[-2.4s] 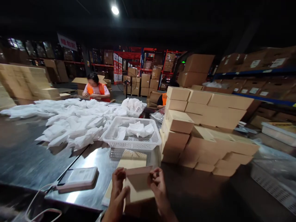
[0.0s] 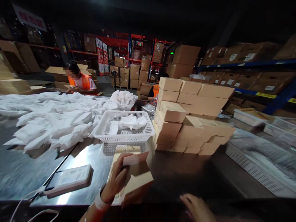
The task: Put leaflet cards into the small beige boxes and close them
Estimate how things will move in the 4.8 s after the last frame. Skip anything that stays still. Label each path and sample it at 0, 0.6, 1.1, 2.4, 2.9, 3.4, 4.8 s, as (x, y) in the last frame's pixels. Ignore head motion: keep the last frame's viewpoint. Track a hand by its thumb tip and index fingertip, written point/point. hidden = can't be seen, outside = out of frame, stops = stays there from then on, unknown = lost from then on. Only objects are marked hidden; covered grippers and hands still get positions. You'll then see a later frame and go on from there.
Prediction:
small beige cardboard box: (136, 179) (135, 180) (137, 180) (141, 174) (203, 125) (197, 121) (197, 121)
small beige cardboard box: (121, 154) (121, 154) (121, 154) (121, 154) (129, 187) outside (147, 209)
left hand: (128, 166)/(131, 157) (127, 168)/(128, 166) (135, 200)/(135, 188) (121, 166)/(120, 160) (119, 157)/(120, 156) (120, 201)/(133, 195) (138, 209)/(141, 190)
right hand: (181, 185)/(176, 185) (144, 170)/(139, 163) (147, 203)/(142, 186) (158, 179)/(157, 151) (201, 133)/(212, 125) (156, 197)/(155, 186) (159, 188)/(159, 183)

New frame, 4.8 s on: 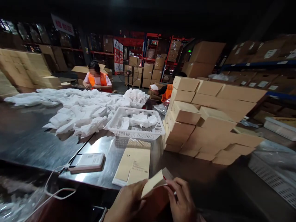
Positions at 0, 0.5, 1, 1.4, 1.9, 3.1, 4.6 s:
small beige cardboard box: (155, 196) (145, 195) (148, 193) (152, 204) (157, 201) (151, 201) (137, 185)
left hand: (144, 201)/(148, 185) (138, 177)/(145, 181) (142, 184)/(144, 172) (146, 187)/(150, 182) (145, 184)/(147, 173) (142, 216)/(144, 190) (134, 193)/(135, 191)
right hand: (166, 186)/(166, 181) (155, 186)/(152, 180) (150, 173)/(145, 170) (147, 179)/(141, 177) (167, 173)/(161, 175) (180, 202)/(180, 196) (139, 203)/(137, 187)

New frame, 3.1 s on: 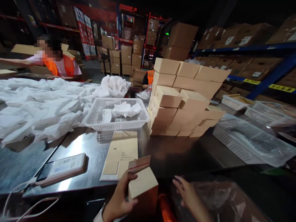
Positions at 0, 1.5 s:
small beige cardboard box: (143, 190) (127, 189)
left hand: (135, 201)/(135, 177) (125, 184)/(127, 181)
right hand: (168, 176)/(167, 171) (132, 191)/(127, 177)

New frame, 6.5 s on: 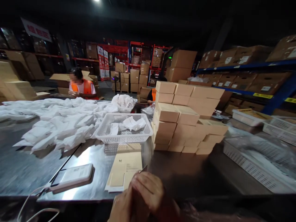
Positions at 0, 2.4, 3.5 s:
small beige cardboard box: (140, 200) (132, 168) (130, 174)
left hand: (137, 193)/(139, 180) (125, 162)/(130, 155) (131, 184)/(136, 176)

